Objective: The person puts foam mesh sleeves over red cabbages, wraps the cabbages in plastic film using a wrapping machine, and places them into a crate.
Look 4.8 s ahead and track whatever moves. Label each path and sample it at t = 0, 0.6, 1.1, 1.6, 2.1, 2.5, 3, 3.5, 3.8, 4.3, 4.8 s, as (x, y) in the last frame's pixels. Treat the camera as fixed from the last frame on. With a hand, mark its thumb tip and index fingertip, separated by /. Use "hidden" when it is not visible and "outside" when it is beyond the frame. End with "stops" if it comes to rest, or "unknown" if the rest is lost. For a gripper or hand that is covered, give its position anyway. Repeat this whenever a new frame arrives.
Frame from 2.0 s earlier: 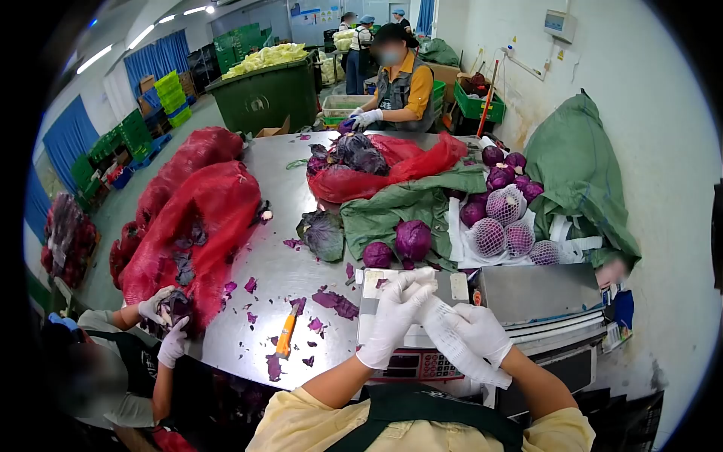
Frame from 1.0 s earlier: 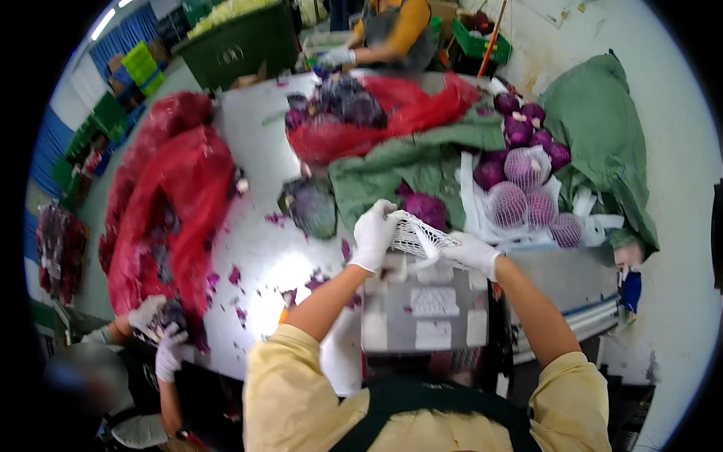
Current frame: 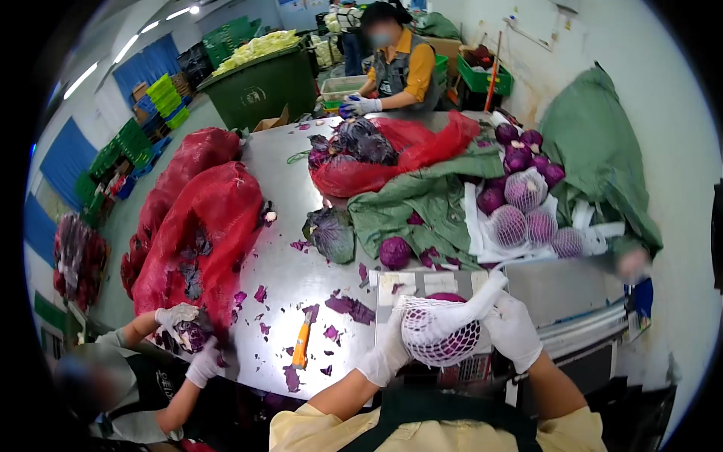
red cabbage: (443, 328) (469, 376) (500, 325) (462, 240) (466, 246) stops
red cabbage: (491, 200) (491, 200) (491, 200) (491, 200) (490, 194) (477, 182) (424, 306) (428, 315) stops
white foam mesh sleeve: (443, 329) (463, 372) (494, 327) (461, 243) (467, 246) stops
white foam mesh sleeve: (470, 211) (470, 211) (470, 211) (470, 211) (470, 211) (470, 211) (470, 211) (470, 211) (462, 193) (412, 287) (456, 395)
left hand: (402, 296)/(433, 299) (446, 322)/(483, 335) (457, 294)/(462, 276) (454, 211)/(465, 220) (460, 175)/(456, 175) (425, 165)/(427, 170) (413, 297)/(410, 273) (417, 306)/(413, 282) (405, 284)/(403, 266) (377, 279)/(378, 264) (412, 336)/(414, 329)
right hand: (481, 308)/(476, 309) (518, 343)/(499, 338) (540, 296)/(519, 295) (472, 203)/(474, 203) (490, 203)/(488, 184) (474, 187)/(478, 164) (430, 318)/(413, 311) (476, 200)/(475, 199) (467, 198)/(472, 199) (431, 291)/(438, 287) (446, 349)/(434, 341)

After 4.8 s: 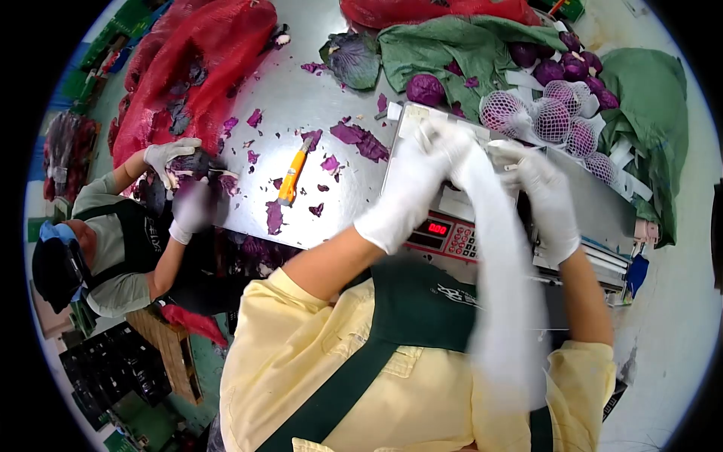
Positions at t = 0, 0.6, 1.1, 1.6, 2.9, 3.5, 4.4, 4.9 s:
red cabbage: (455, 154) (455, 154) (455, 154) (451, 207) (577, 138) (571, 131) stops
red cabbage: (523, 53) (523, 53) (523, 53) (523, 53) (520, 73) (505, 43) (493, 163) (505, 160)
white foam mesh sleeve: (499, 249) (470, 154) (462, 131) (449, 210) (575, 136) (570, 130) stops
white foam mesh sleeve: hidden hidden hidden hidden hidden (532, 65) (585, 76) (559, 232)
left hand: (465, 138)/(467, 133) (494, 208)/(496, 200) (429, 122)/(416, 121) (425, 149)/(464, 173) (548, 68)/(523, 42) (519, 16)/(520, 29) (527, 153)/(528, 125) (543, 159)/(541, 148)
right hand: (514, 167)/(493, 156) (537, 170)/(519, 174) (496, 123)/(486, 126) (523, 184)/(506, 193) (591, 132)/(589, 117) (544, 74)/(542, 74) (581, 35)/(572, 44) (552, 186)/(548, 187)

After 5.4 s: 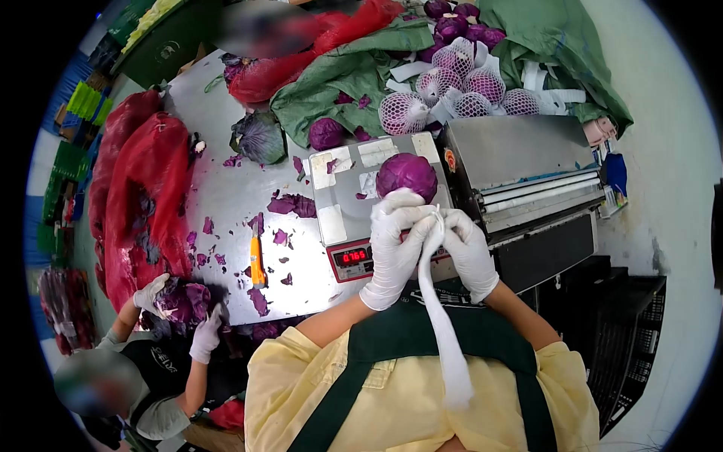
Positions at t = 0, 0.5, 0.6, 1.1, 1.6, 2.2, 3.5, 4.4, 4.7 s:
red cabbage: (407, 180) (407, 180) (407, 180) (394, 237) (531, 278) (616, 214) (578, 151) (578, 151) (584, 160)
white foam mesh sleeve: (441, 311) (407, 180) (409, 172) (394, 246) (513, 271) (601, 215) (568, 153) (568, 153) (574, 159)
clear plastic film piece: hidden hidden hidden hidden hidden hidden hidden (615, 141) (603, 163)
left hand: (424, 214)/(421, 207) (360, 156)/(356, 152) (366, 156)/(361, 155) (386, 206)/(408, 223) (499, 241)/(508, 211) (615, 183)/(609, 174) (562, 182)/(572, 163) (610, 167)/(606, 118) (609, 166)/(581, 140)
right hand: (440, 227)/(440, 233) (448, 188)/(451, 181) (444, 169)/(442, 174) (439, 206)/(418, 213) (546, 241)/(523, 241) (632, 192)/(631, 166) (620, 172)/(618, 156) (625, 123)/(620, 112) (619, 182)/(598, 149)

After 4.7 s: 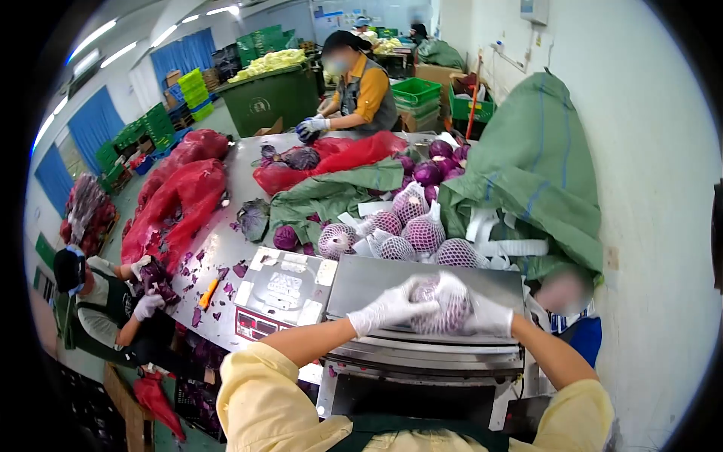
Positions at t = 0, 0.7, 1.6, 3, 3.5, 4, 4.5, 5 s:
red cabbage: (337, 241) (337, 241) (337, 241) (337, 241) (337, 241) (333, 216) (344, 217) (352, 184)
red cabbage: (441, 304) (420, 421) (408, 451) outside hidden hidden hidden hidden
white foam mesh sleeve: (337, 241) (337, 241) (337, 241) (337, 241) (337, 241) (333, 216) (344, 217) (352, 184)
white foam mesh sleeve: (441, 303) (422, 417) (410, 448) outside hidden hidden hidden hidden
clear plastic film piece: (441, 306) (403, 427) outside outside hidden hidden hidden hidden
left hand: (434, 309)/(424, 279) (362, 439)/(363, 434) outside/(412, 445) (524, 439)/(528, 428) (328, 249)/(311, 225) (321, 204)/(325, 213) (332, 206)/(325, 208) (325, 180)/(343, 179)
right hand: (454, 331)/(447, 292) (459, 440)/(450, 434) (412, 446)/(414, 442) outside outside outside/(625, 450) (502, 328)/(500, 307) (423, 248)/(423, 242)

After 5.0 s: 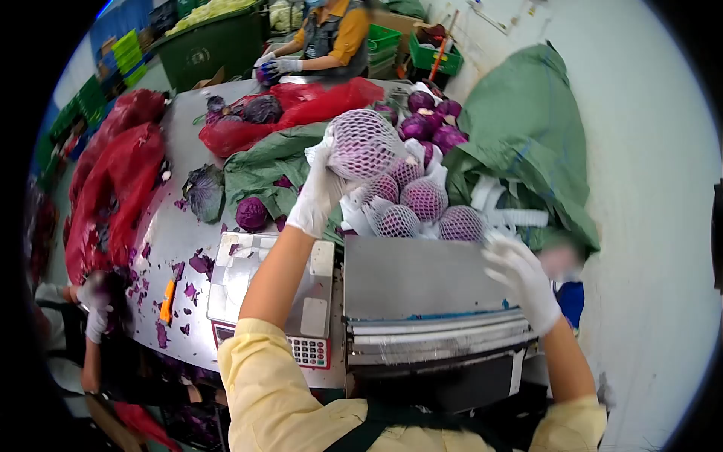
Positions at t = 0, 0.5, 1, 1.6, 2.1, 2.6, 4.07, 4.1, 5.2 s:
red cabbage: (363, 145) (499, 281) (493, 288) (501, 292) (501, 292) (507, 343) (462, 432) (463, 434) (605, 447)
white foam mesh sleeve: (363, 145) (498, 283) (494, 288) (500, 292) (500, 292) (505, 342) (461, 431) (462, 433) (604, 446)
clear plastic film piece: hidden hidden hidden (500, 347) (556, 314) (516, 347) (466, 435) (467, 438) (610, 449)
left hand: (330, 140)/(351, 139) (502, 279)/(472, 257) (508, 274)/(493, 260) (438, 357)/(475, 338) (508, 332)/(514, 295) (525, 332)/(504, 326) (453, 432)/(462, 429) (454, 434)/(464, 431) (608, 438)/(594, 420)
right hand: (513, 252)/(499, 239) (524, 256)/(508, 246) (522, 256)/(504, 262) (545, 329)/(535, 327) (599, 282)/(597, 283) (531, 369)/(516, 329) (469, 434)/(462, 428) (472, 434)/(466, 429) (619, 450)/(618, 437)

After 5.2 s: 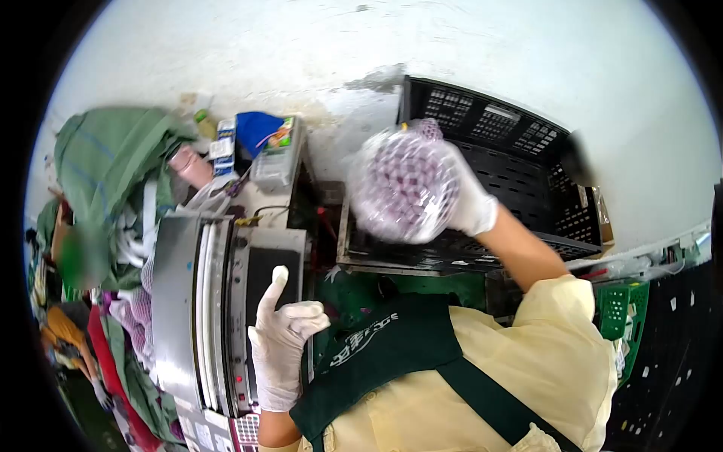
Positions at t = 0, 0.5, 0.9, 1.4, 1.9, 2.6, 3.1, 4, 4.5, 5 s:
red cabbage: (404, 185) (456, 145) hidden hidden hidden hidden hidden hidden hidden hidden
red cabbage: (170, 365) (170, 365) (170, 365) (171, 372) (144, 375) (186, 354) (179, 363) (178, 360) (270, 368) (272, 376)
white foam mesh sleeve: (404, 185) (456, 145) hidden hidden hidden hidden hidden hidden hidden hidden
white foam mesh sleeve: (170, 365) (170, 365) (170, 365) (171, 372) (144, 375) (186, 353) (180, 363) (178, 358) (270, 368) (273, 376)
clear plastic film piece: (402, 185) (456, 144) hidden hidden hidden hidden hidden hidden hidden hidden
clear plastic film piece: hidden hidden hidden hidden hidden hidden (211, 377) (177, 364) (262, 375) (269, 381)
left hand: (244, 334)/(281, 276) (272, 281)/(288, 265) (201, 436)/(206, 413) (158, 385)/(159, 382) (130, 387)/(140, 377) (162, 371)/(173, 364) (224, 433)/(201, 414) (177, 374)/(162, 363) (248, 386)/(266, 373) (264, 426)/(273, 423)
right hand: (418, 159)/(388, 160) (472, 129)/(463, 139) (287, 186)/(278, 184) (160, 376)/(161, 364) (133, 378)/(124, 369) (159, 345)/(166, 353) (209, 292)/(195, 312) (181, 347)/(166, 346) (264, 357)/(271, 363) (271, 320)/(288, 326)

